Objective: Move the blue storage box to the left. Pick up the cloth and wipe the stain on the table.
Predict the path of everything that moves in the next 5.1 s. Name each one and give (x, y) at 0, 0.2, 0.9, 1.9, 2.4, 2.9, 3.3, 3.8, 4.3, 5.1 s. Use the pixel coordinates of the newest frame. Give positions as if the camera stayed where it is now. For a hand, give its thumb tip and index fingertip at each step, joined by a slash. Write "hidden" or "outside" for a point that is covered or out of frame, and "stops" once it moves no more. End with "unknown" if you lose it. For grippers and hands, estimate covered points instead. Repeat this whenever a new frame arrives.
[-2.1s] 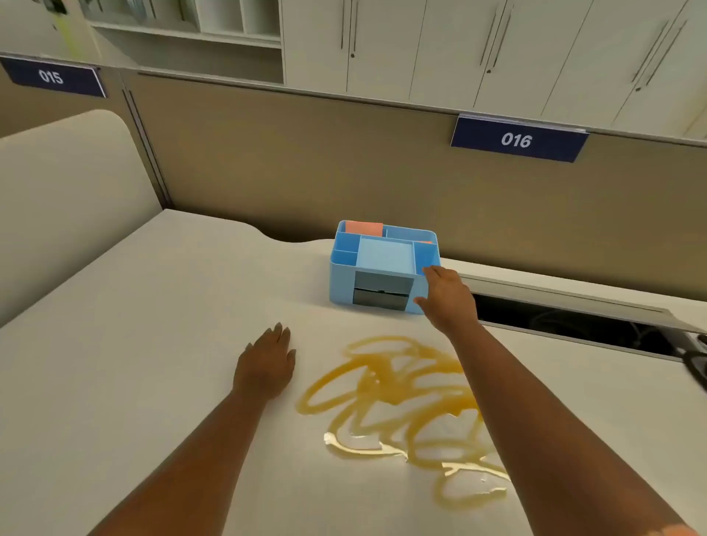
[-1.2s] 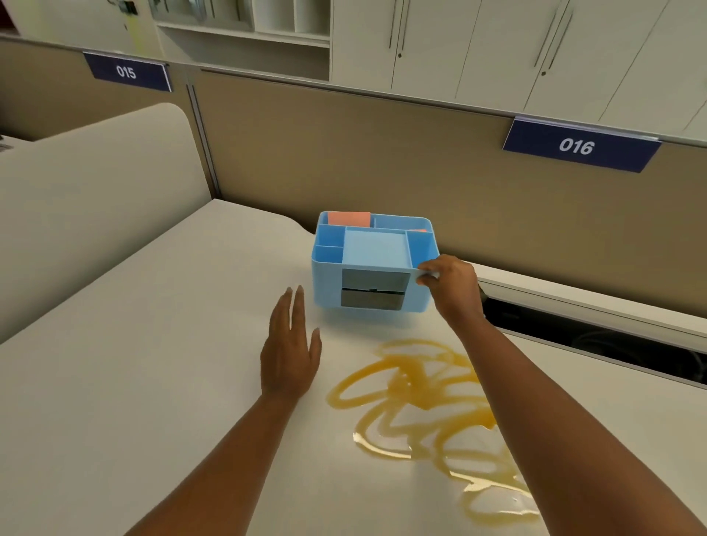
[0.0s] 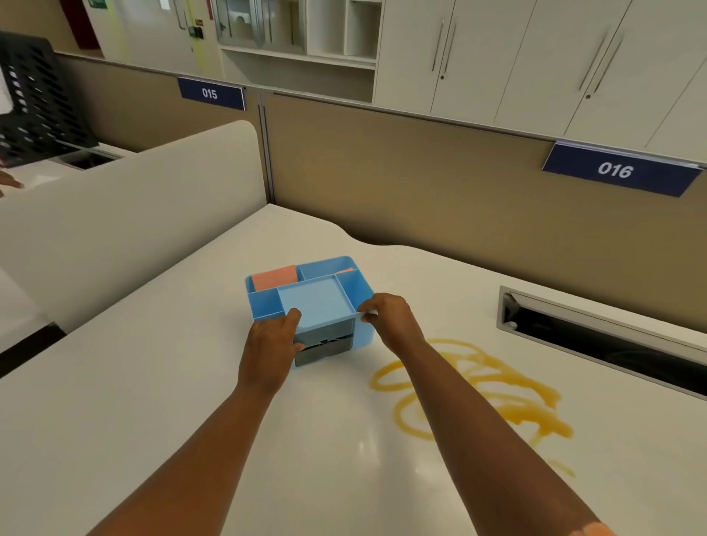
orange cloth with black trim: hidden hidden outside outside outside outside outside outside outside (625, 528)
left hand: (300, 351)/(295, 327) (292, 361)/(287, 329) (531, 426)/(552, 404) (691, 505)/(683, 477) outside/(704, 458) outside/(704, 459) outside/(699, 460) (528, 425)/(514, 390) (381, 403)/(377, 374) (360, 386)/(356, 353)
right hand: (369, 316)/(359, 310) (389, 319)/(371, 296) (681, 441)/(652, 418) outside outside outside outside outside outside (560, 449)/(616, 442)

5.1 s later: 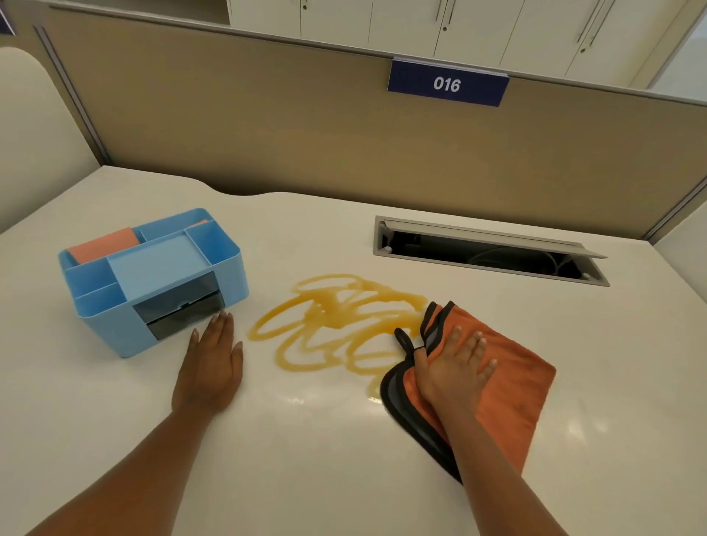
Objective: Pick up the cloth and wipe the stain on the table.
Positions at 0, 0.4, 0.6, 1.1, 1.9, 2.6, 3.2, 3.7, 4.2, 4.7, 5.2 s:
orange cloth with black trim: (473, 387) (438, 337) (410, 315) (339, 306) (321, 333) (403, 366) (328, 376) (430, 398) (338, 409) (472, 406) (501, 417)
right hand: (424, 343)/(465, 325) (397, 304)/(423, 284) (371, 289)/(392, 269) (296, 294)/(298, 265) (261, 335)/(249, 303) (353, 356)/(350, 318) (266, 389)/(255, 349) (385, 405)/(366, 361) (265, 417)/(266, 366) (416, 392)/(414, 348) (440, 367)/(463, 344)

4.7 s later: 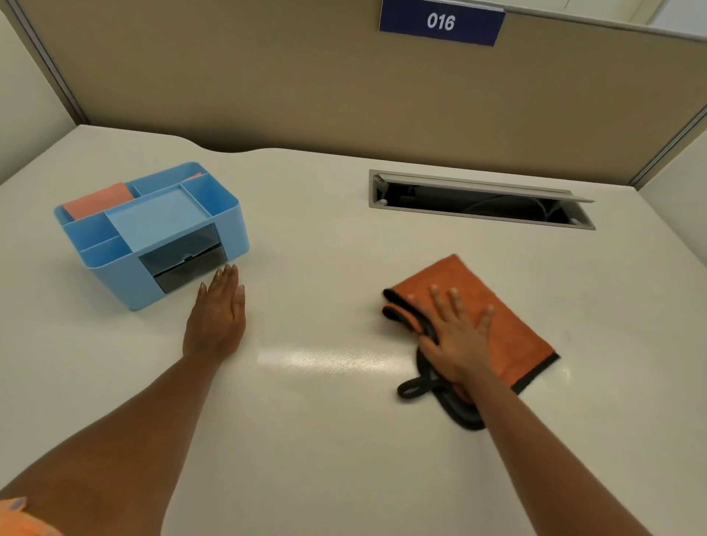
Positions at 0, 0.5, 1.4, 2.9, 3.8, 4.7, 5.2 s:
orange cloth with black trim: (470, 335) (496, 345) (427, 338) (491, 316) (338, 280) (241, 366) (466, 318)
left hand: (237, 288)/(232, 266) (248, 290)/(237, 264) (232, 286)/(225, 264) (244, 288)/(230, 262) (210, 270)/(180, 233) (171, 239)/(165, 228) (173, 236)/(162, 233)
right hand: (417, 330)/(414, 290) (438, 306)/(459, 285) (385, 339)/(383, 298) (439, 279)/(466, 260) (278, 276)/(281, 245) (170, 410)/(148, 369) (412, 308)/(418, 278)

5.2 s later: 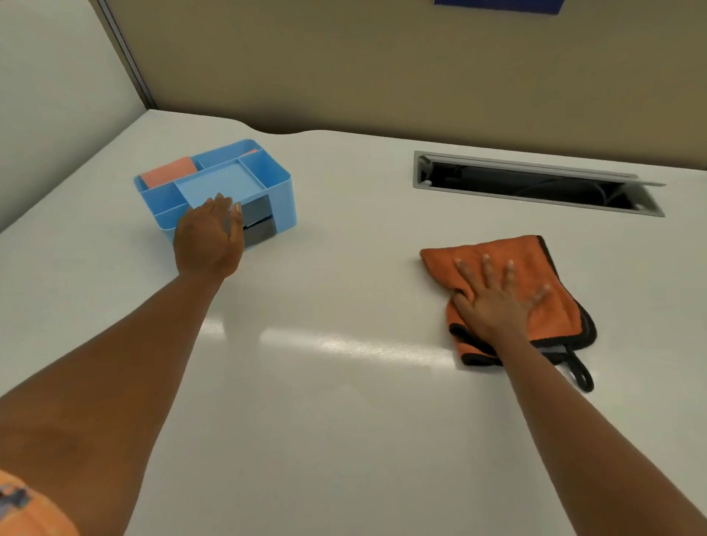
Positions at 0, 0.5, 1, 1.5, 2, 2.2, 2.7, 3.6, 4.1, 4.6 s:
orange cloth with black trim: (511, 298) (472, 327) (311, 336) (435, 324) (573, 321) (493, 320) (561, 264) (507, 319) (439, 268) (472, 305)
left hand: (234, 202)/(223, 201) (238, 203)/(223, 205) (236, 213)/(223, 197) (230, 211)/(220, 198) (231, 210)/(222, 197) (230, 213)/(223, 199) (296, 232)/(292, 200) (324, 253)/(314, 226) (327, 252)/(317, 223) (320, 247)/(310, 219)
right hand: (455, 286)/(462, 256) (415, 302)/(428, 272) (255, 360)/(239, 329) (402, 347)/(384, 313) (522, 300)/(517, 276) (439, 307)/(433, 278) (597, 232)/(555, 230) (455, 300)/(495, 273) (379, 271)/(400, 238) (424, 324)/(423, 285)

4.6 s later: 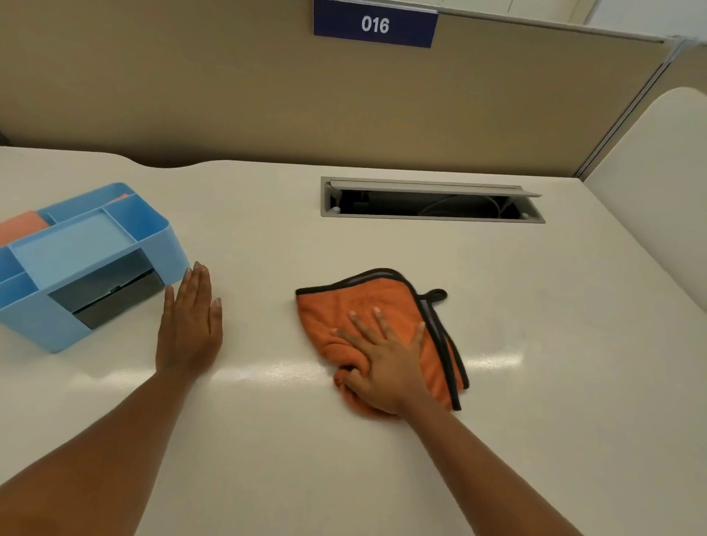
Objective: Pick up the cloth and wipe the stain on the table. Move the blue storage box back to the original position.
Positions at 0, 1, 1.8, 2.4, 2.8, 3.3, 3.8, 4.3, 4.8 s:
blue storage box: (82, 265) (82, 265) (82, 265) (82, 265) (82, 265) (82, 265) (69, 258) (156, 197) (250, 178)
orange cloth with black trim: (381, 340) (398, 361) (408, 280) (344, 344) (348, 344) (336, 332) stops
left hand: (214, 299)/(201, 268) (225, 301)/(215, 269) (220, 300)/(212, 267) (221, 300)/(211, 268) (213, 295)/(204, 259) (132, 280)/(91, 247) (113, 291)/(92, 260) (162, 239)/(136, 204) (235, 204)/(230, 178)
right hand: (337, 367)/(333, 324) (350, 362)/(368, 324) (401, 253)/(374, 254) (283, 353)/(301, 307) (268, 353)/(298, 314) (183, 251)/(166, 218) (156, 249)/(149, 245) (218, 209)/(218, 204) (296, 194)/(294, 190)

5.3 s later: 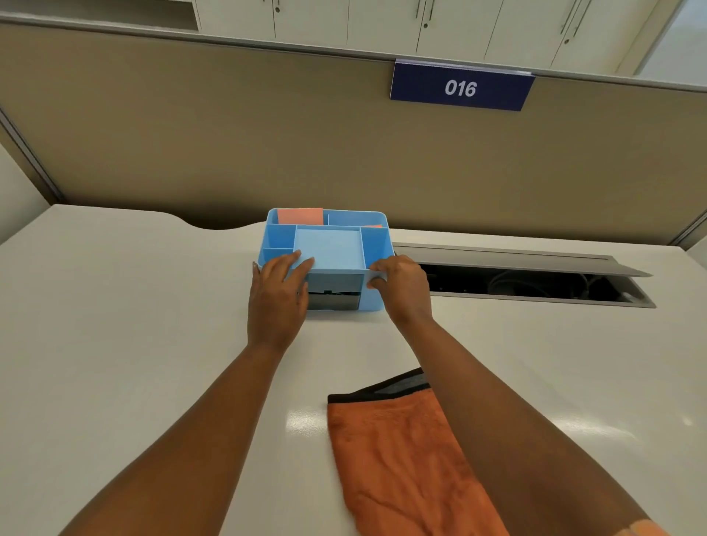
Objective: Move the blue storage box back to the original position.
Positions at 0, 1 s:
left hand: (306, 288)/(305, 260) (296, 287)/(295, 243)
right hand: (374, 274)/(372, 268) (408, 267)/(392, 246)

